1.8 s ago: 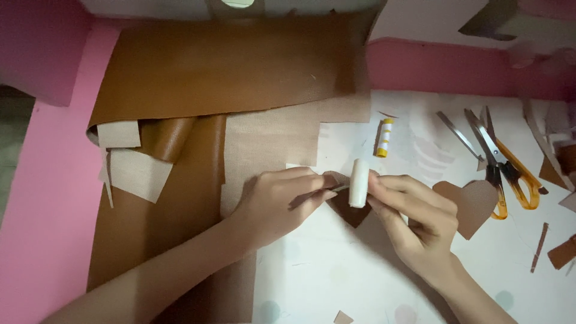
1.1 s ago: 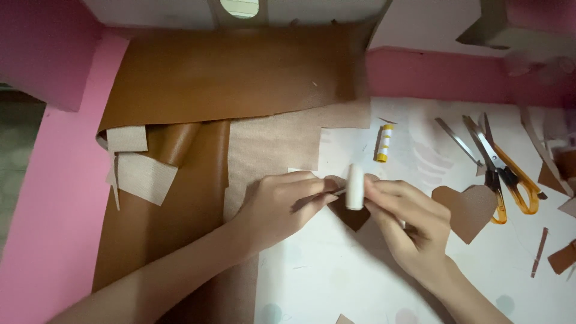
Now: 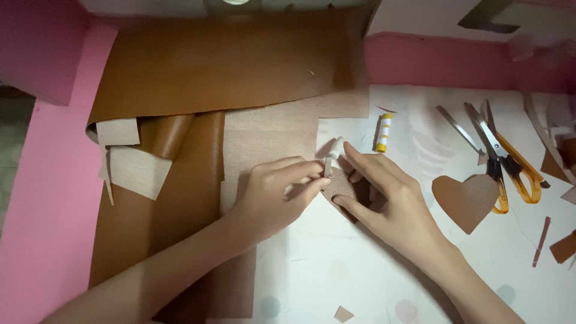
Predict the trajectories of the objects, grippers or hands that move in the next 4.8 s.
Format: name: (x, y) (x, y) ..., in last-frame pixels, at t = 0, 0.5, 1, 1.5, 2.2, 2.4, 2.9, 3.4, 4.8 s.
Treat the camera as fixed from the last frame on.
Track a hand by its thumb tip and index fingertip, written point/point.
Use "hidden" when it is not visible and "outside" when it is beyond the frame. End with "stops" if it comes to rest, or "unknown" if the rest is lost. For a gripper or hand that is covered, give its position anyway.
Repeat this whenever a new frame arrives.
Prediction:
small white mallet: (342, 157) (343, 155) (362, 174) (363, 175) (361, 175) (354, 175) (351, 175) (350, 176) (355, 178)
metal leather punch: (328, 168) (334, 174) (336, 178) (338, 183) stops
left hand: (326, 177)/(314, 186) (329, 181)/(323, 186) (326, 184)/(336, 176) (325, 189)/(314, 198) (330, 189)/(330, 187) (325, 186)/(326, 188) (329, 187)/(334, 181) (328, 189)/(322, 193) (328, 188)/(327, 190)
right hand: (337, 201)/(344, 147) (345, 189)/(347, 146) (391, 187)/(374, 172) (394, 186)/(376, 174) (390, 184)/(373, 172) (386, 186)/(365, 175) (384, 185)/(362, 174) (381, 187)/(361, 174) (385, 188)/(367, 175)

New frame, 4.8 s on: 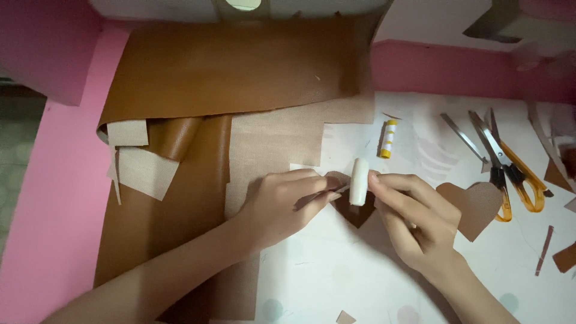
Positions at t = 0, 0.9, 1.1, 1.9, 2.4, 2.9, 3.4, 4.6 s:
small white mallet: (360, 183) (375, 165) (371, 172) (368, 176) (358, 180) (343, 163) (345, 162) (353, 176)
metal leather punch: (342, 189) (344, 188) (344, 188) (345, 188) (343, 189) (325, 163) (331, 171) (340, 187)
left hand: (333, 193)/(332, 194) (335, 190)/(340, 188) (331, 191)/(338, 189) (333, 191)/(334, 191) (333, 192)/(330, 194) (325, 180)/(324, 176) (328, 185)/(320, 190) (334, 193)/(300, 202)
right hand: (390, 193)/(373, 181) (394, 187)/(379, 174) (388, 188)/(368, 164) (390, 191)/(371, 175) (381, 195)/(365, 178) (336, 211)/(342, 155) (338, 213)/(343, 155) (374, 195)/(364, 177)

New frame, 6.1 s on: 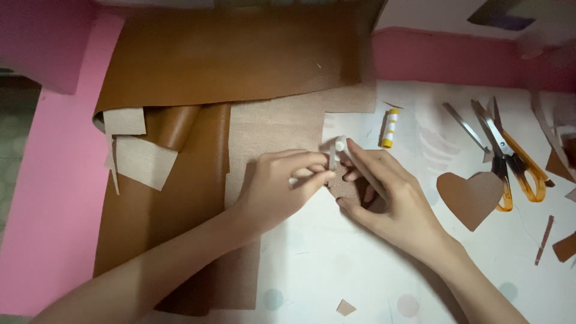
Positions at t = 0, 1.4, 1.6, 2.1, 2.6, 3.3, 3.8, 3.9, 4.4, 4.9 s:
small white mallet: (346, 150) (352, 172) (354, 170) (353, 170) (368, 164) (352, 155) (358, 147) (359, 146) (370, 145) (353, 170)
metal leather punch: (332, 161) (340, 182) (343, 182) (341, 183) (345, 180) (329, 155) (332, 160) (333, 162) (343, 175) (340, 183)
left hand: (329, 174)/(322, 177) (338, 188)/(317, 196) (338, 187)/(307, 196) (338, 189)/(313, 196) (336, 188)/(336, 185) (328, 171)/(325, 171) (329, 172)/(324, 177) (330, 173)/(326, 175) (336, 183)/(336, 180) (337, 185)/(311, 195)
right hand: (345, 204)/(346, 141) (380, 188)/(365, 173) (382, 186)/(367, 171) (380, 188)/(367, 171) (391, 183)/(380, 164) (355, 199)/(347, 149) (353, 197)/(360, 135) (351, 199)/(360, 135) (366, 184)/(375, 133) (385, 190)/(366, 172)

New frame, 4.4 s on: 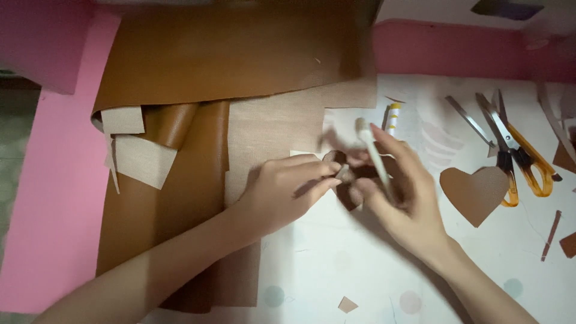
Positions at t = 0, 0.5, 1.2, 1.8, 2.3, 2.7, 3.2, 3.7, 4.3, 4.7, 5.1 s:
small white mallet: (368, 140) (352, 166) (345, 176) (361, 177) (379, 158) (372, 163) (382, 163) (375, 163) (372, 152) (356, 146) (356, 145)
metal leather punch: (342, 172) (339, 180) hidden hidden (340, 175) (339, 176) (339, 174) (339, 174) (341, 174) (338, 168) (331, 157)
left hand: (334, 180)/(334, 177) (336, 182)/(309, 192) (325, 182)/(328, 185) (331, 178)/(338, 175) (332, 176)/(334, 176) (332, 180)/(332, 178) (330, 179)/(331, 178) (331, 180)/(335, 173) (335, 181)/(341, 172) (331, 174)/(334, 172) (331, 174)/(328, 171)
right hand: (365, 180)/(373, 128) (385, 186)/(364, 168) (372, 187)/(359, 184) (379, 187)/(366, 194) (398, 178)/(376, 190) (393, 181)/(372, 191) (401, 179)/(380, 190) (398, 178)/(381, 185) (393, 171)/(378, 191) (344, 194)/(375, 186) (345, 201)/(376, 190)

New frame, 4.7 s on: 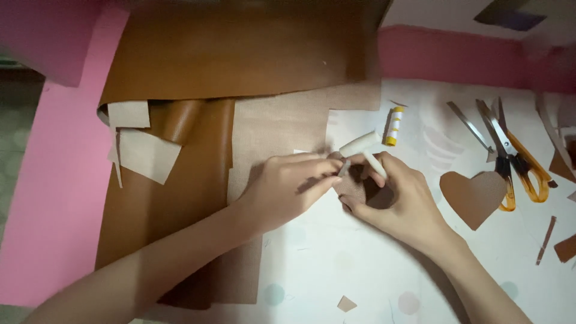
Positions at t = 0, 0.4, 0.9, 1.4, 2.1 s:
small white mallet: (362, 147) (361, 146) (371, 143) (402, 157) (381, 166)
metal leather punch: (344, 168) (338, 157) (345, 171) (348, 174) (349, 178)
left hand: (337, 174)/(340, 172) (337, 174)/(334, 171) (338, 181)/(337, 179) (343, 182)/(338, 180) (340, 185)/(336, 185)
right hand: (348, 194)/(379, 187) (348, 201)/(380, 191) (346, 199)/(376, 181) (419, 174)/(394, 177) (407, 180)/(402, 168)

